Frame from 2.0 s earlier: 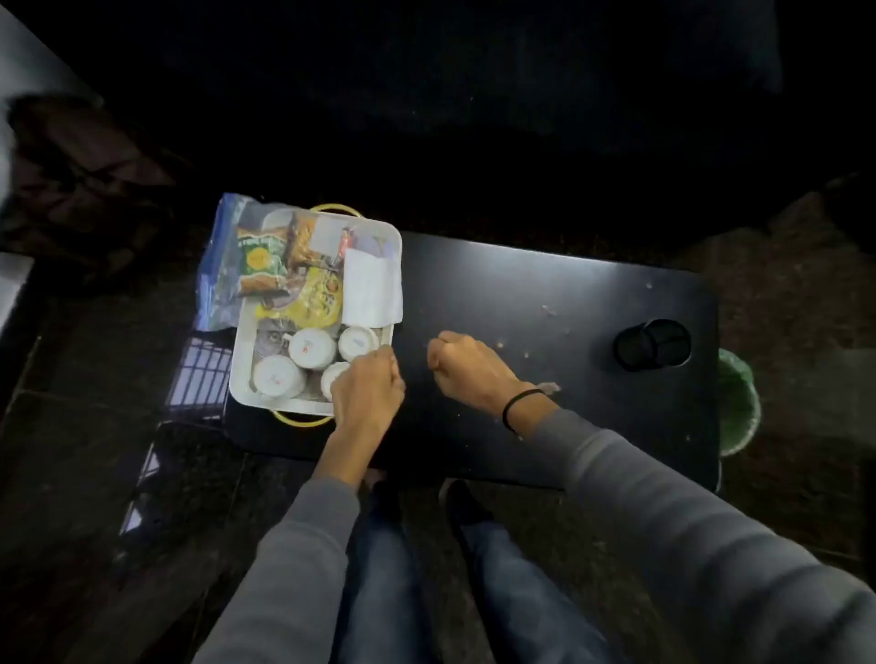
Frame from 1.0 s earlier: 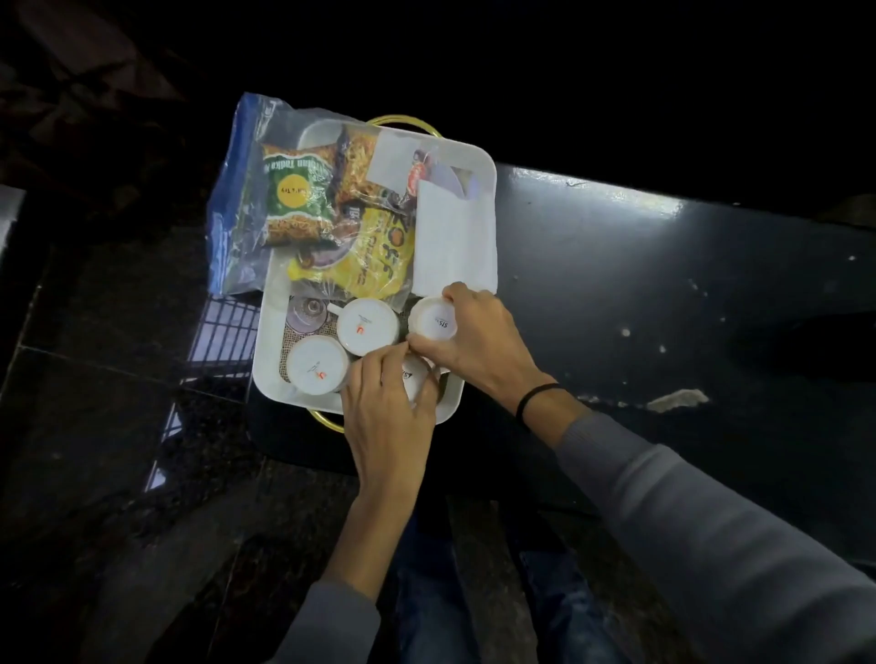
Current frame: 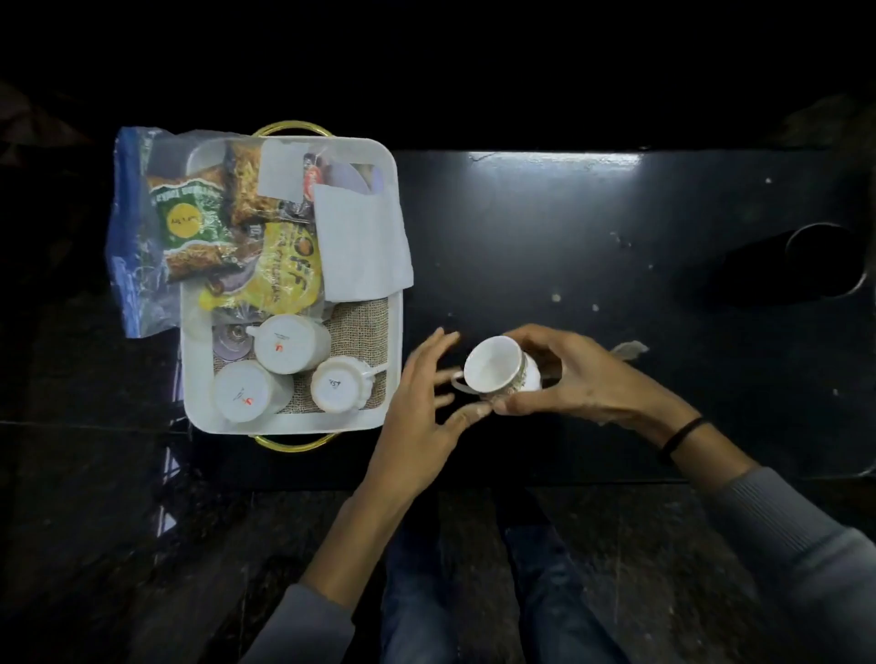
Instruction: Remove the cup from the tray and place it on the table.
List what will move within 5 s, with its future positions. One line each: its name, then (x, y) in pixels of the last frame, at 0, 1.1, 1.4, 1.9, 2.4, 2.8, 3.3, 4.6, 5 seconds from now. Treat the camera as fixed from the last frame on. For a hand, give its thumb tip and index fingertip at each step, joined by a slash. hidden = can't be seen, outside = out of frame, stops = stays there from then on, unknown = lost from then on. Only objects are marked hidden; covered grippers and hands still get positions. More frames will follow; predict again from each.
small white patterned teacup: (500, 368) (528, 418) stops
small white patterned teacup: (341, 385) (341, 385) (341, 385) (354, 385) (398, 341) (607, 360) (720, 443) (641, 425) (635, 422)
left hand: (489, 401)/(467, 342) (483, 428)/(493, 406) (405, 396)/(412, 377) (365, 413)/(351, 364) (432, 358)/(402, 304) (634, 396)/(596, 326) (699, 459)/(704, 417) (633, 460)/(622, 396) (614, 432)/(595, 369)
right hand: (498, 403)/(491, 345) (510, 458)/(503, 377) (450, 413)/(438, 361) (385, 370)/(380, 364) (412, 327)/(421, 305) (604, 350)/(594, 325) (711, 476)/(684, 404) (633, 448)/(625, 385) (617, 435)/(604, 379)

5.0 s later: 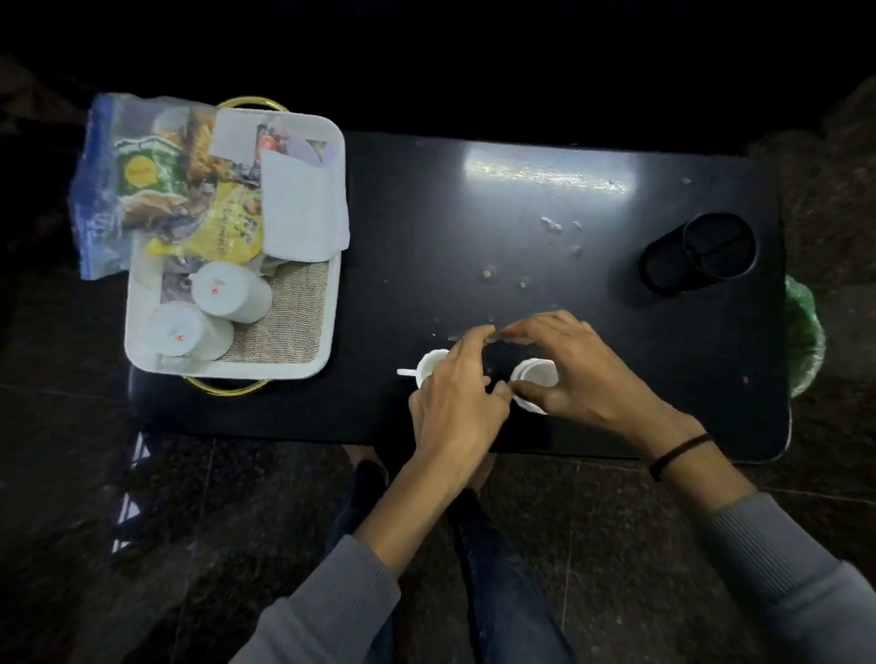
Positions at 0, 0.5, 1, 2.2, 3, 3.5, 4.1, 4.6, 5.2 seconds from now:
white mug: (230, 292) (230, 292) (242, 294) (411, 262) (439, 276) (442, 290) (440, 302) stops
left hand: (505, 379)/(491, 321) (279, 302)/(246, 251) (256, 309)/(220, 260) (438, 299)/(393, 233) (396, 277)/(408, 276) (402, 298)/(414, 292) (389, 325)/(406, 297) (231, 311)/(224, 273) (218, 346)/(177, 290)
right hand: (510, 385)/(503, 334) (304, 311)/(297, 279) (254, 311)/(248, 275) (401, 246)/(420, 246) (443, 311)/(439, 241) (446, 322)/(443, 259) (448, 327)/(432, 261) (249, 315)/(230, 277) (205, 340)/(193, 298)

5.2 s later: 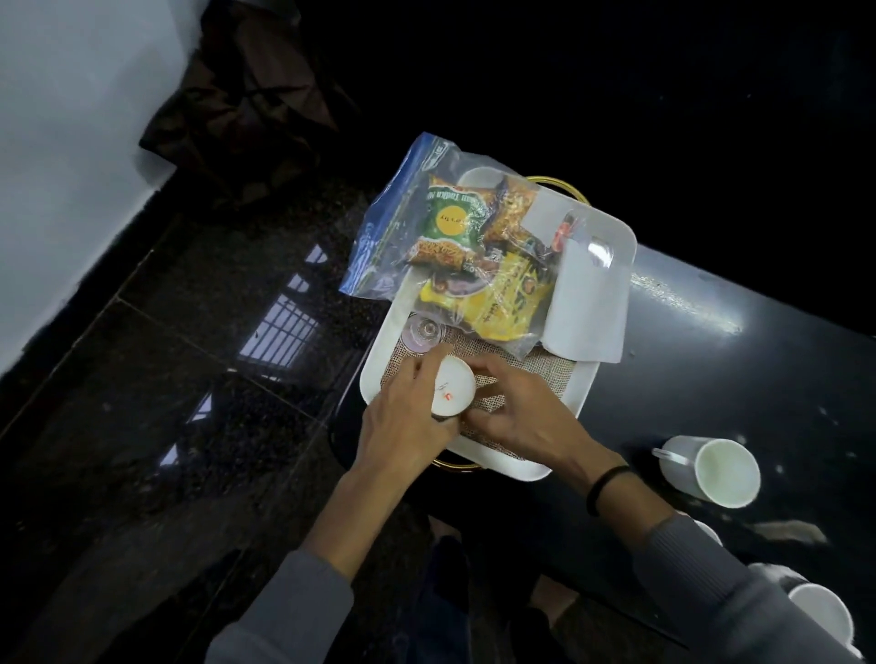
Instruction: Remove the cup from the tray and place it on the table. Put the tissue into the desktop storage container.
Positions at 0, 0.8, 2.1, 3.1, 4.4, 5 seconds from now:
white mug: (446, 386) (663, 402) (817, 530) (820, 537) stops
white paper tissue: (589, 298) (589, 298) (589, 298) (591, 290) outside outside
left hand: (465, 417)/(446, 345) (695, 412)/(634, 376) (829, 538)/(821, 493) (590, 327)/(553, 278) outside outside
right hand: (465, 411)/(461, 359) (702, 380)/(662, 381) (802, 556)/(825, 492) (605, 348)/(593, 309) outside outside

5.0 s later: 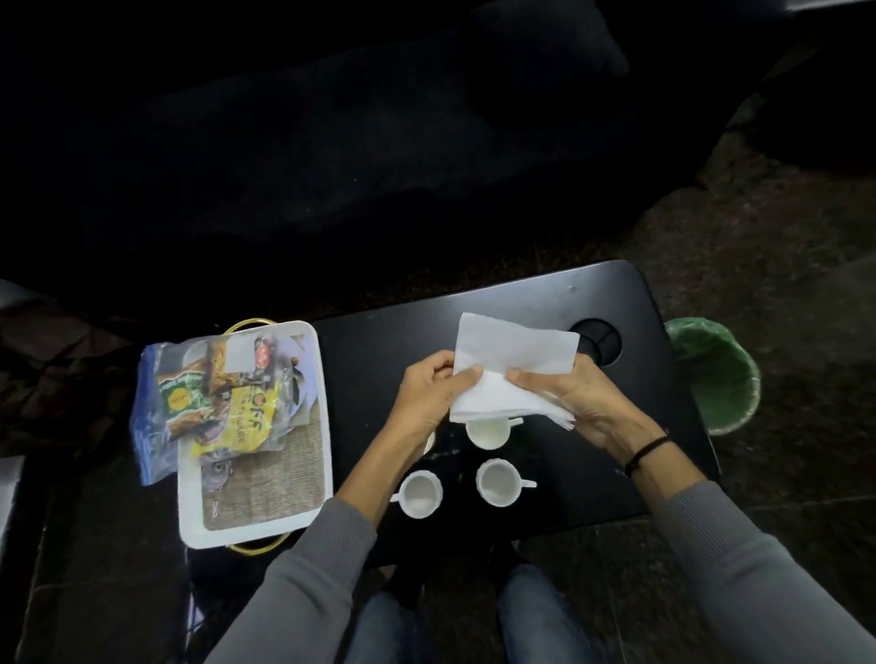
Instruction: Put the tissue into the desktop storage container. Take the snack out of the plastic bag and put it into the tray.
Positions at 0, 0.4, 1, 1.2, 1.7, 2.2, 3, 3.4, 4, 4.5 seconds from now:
white paper tissue: (513, 370) (611, 350) (591, 343) (591, 344) (610, 340) stops
clear zip bag with blue seal: (212, 404) (212, 404) (212, 404) (212, 404) (212, 404) (212, 404) (200, 396) (181, 397) (166, 431) (222, 399)
green snack packet: (183, 401) (183, 401) (183, 401) (183, 401) (183, 401) (183, 401) (183, 401) (151, 387) (144, 428) (177, 422)
orange and purple mixture snack packet: (227, 367) (227, 367) (227, 367) (227, 367) (227, 367) (227, 367) (227, 367) (199, 362) hidden hidden
yellow soya chunks packet: (241, 420) (241, 420) (241, 420) (241, 420) (241, 420) (241, 420) (241, 420) (241, 407) (198, 403) (208, 361)
left hand: (478, 369)/(476, 363) (523, 344)/(516, 344) (535, 343)/(529, 343) (534, 346)/(531, 346) (515, 352)/(517, 352) (338, 400)/(339, 393) (142, 433)/(138, 425) (143, 441)/(148, 422) (125, 395)/(97, 362) (158, 397)/(172, 388)
right hand: (509, 378)/(509, 361) (636, 342)/(629, 331) (621, 333)/(616, 328) (617, 339)/(616, 333) (564, 353)/(579, 336) (350, 401)/(358, 376) (177, 422)/(182, 408) (97, 409)/(128, 414) (136, 387)/(105, 390) (137, 377)/(153, 410)

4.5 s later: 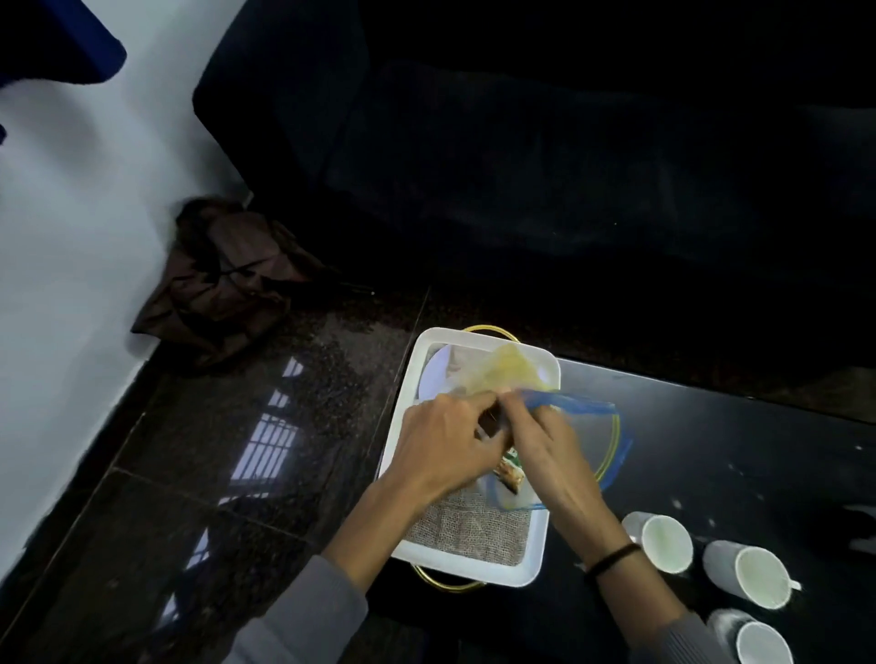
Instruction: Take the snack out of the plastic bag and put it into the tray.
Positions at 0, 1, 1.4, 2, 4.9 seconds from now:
clear zip bag with blue seal: (534, 431) (519, 438) (484, 468) (448, 473) (450, 444)
green snack packet: (472, 433) (530, 447) (520, 439) (599, 387) (498, 373)
orange and purple mixture snack packet: hidden (469, 478) (439, 501) (400, 500) (578, 434)
yellow soya chunks packet: (501, 372) (450, 394) (433, 422) (400, 423) (391, 426)
left hand: (512, 413)/(501, 400) (442, 428)/(436, 414) (405, 422)/(406, 447) (379, 419)/(378, 429) (388, 416)/(401, 430)
right hand: (503, 382)/(482, 419) (583, 432)/(589, 455) (528, 468)/(536, 460) (591, 408)/(624, 381) (568, 432)/(572, 430)

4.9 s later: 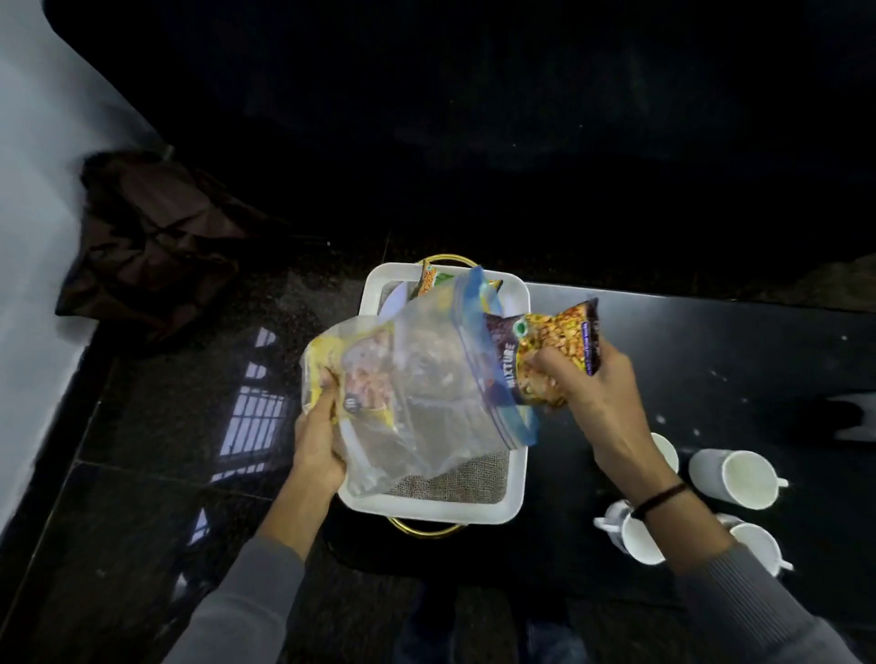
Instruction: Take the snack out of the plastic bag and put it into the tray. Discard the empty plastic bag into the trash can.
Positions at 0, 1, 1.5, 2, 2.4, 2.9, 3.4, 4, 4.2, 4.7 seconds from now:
clear zip bag with blue seal: (418, 390) (399, 416) (430, 415) (450, 417) (464, 414) (399, 404) (349, 382) (367, 403) (408, 402) (600, 398)
orange and purple mixture snack packet: (545, 356) (454, 363) stops
yellow soya chunks packet: (350, 379) (331, 394) (369, 392) (418, 377) (473, 375) (532, 362) (510, 419) (467, 464) (467, 478) (467, 478)
left hand: (337, 367)/(360, 382) (300, 387)/(325, 402) (333, 379)/(356, 400) (343, 376)/(370, 386) (405, 407)/(400, 402) (364, 407)/(368, 395) (314, 398)/(332, 381) (331, 413)/(345, 402) (359, 401)/(380, 390) (494, 358)/(522, 347)
right hand: (534, 356)/(540, 354) (499, 380)/(502, 377) (480, 384)/(453, 388) (422, 403)/(435, 391) (535, 374)/(523, 377) (539, 367)/(533, 364) (517, 405)/(518, 419) (511, 444)/(525, 433) (556, 388)/(541, 375) outside/(749, 332)

